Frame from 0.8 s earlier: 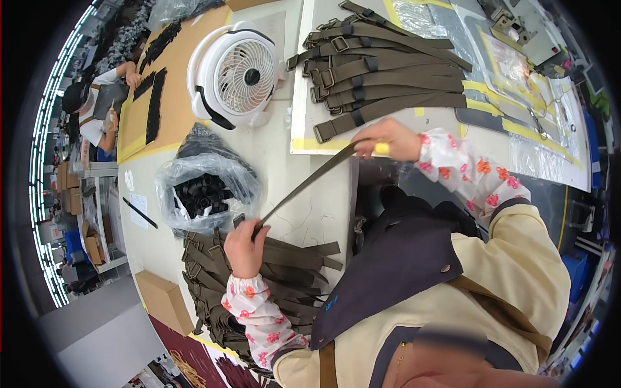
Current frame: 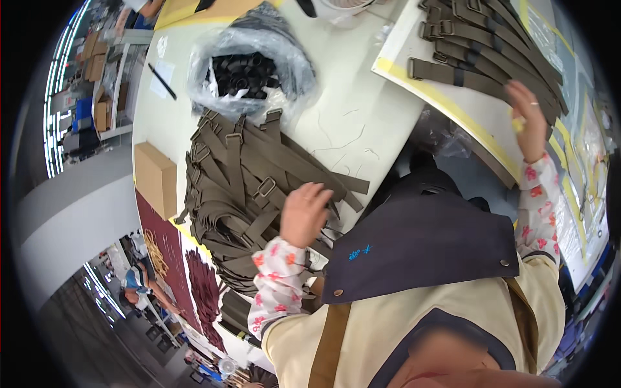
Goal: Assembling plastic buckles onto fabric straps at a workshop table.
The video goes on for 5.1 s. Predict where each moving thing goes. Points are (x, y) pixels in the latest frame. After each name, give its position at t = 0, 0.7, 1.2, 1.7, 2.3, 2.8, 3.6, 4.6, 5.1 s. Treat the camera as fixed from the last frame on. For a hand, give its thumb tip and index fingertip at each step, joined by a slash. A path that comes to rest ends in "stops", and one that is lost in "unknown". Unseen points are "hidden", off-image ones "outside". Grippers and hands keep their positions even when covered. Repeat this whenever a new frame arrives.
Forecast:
olive strap with buckle: hidden (316, 180) (295, 175) (277, 167) (269, 166) (269, 166) (298, 168) (291, 169) (291, 171)
small black loop: hidden hidden hidden (260, 86) (256, 89) (283, 162) (369, 146) (348, 145) (341, 148)
left hand: (324, 209)/(328, 188) (322, 189)/(300, 174) (265, 172)/(251, 159) (225, 190)/(222, 168) (226, 197)/(214, 191) (286, 174)/(284, 171) (336, 149)/(335, 143) (336, 162)/(332, 151) (336, 160)/(333, 157)
right hand: (521, 112)/(514, 88) (365, 156)/(357, 144) (320, 183)/(319, 172) (282, 120)/(283, 111) (269, 94)/(268, 88) (293, 171)/(294, 164) (372, 150)/(372, 144) (351, 143)/(353, 141) (342, 160)/(345, 159)

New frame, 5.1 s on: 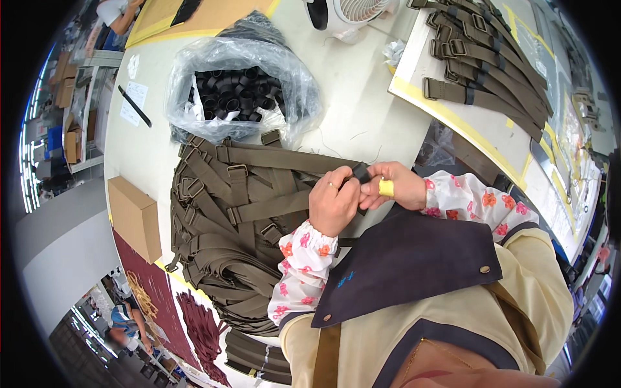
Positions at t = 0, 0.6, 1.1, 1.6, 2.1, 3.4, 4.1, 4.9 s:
olive strap with buckle: (299, 202) (297, 205) (327, 184) (444, 144) (503, 75) hidden hidden hidden
small black loop: (361, 173) (345, 193) (391, 170) (465, 145) (488, 63) hidden hidden hidden
bunch of olive straps with black loops: (487, 64) (487, 64) (487, 64) (487, 64) (487, 64) (494, 70) (457, 72) (502, 108)
left hand: (357, 186)/(356, 184) (364, 188)/(351, 176) (390, 182)/(382, 162) (473, 158)/(466, 139) (449, 60)/(456, 42) (465, 102)/(466, 78) (470, 67)/(473, 70) (506, 119)/(498, 112)
right hand: (364, 186)/(363, 184) (355, 192)/(354, 197) (409, 162)/(403, 164) (497, 140)/(486, 139) (548, 109)/(549, 105) (507, 80)/(510, 66) (471, 74)/(462, 63) (524, 144)/(522, 126)

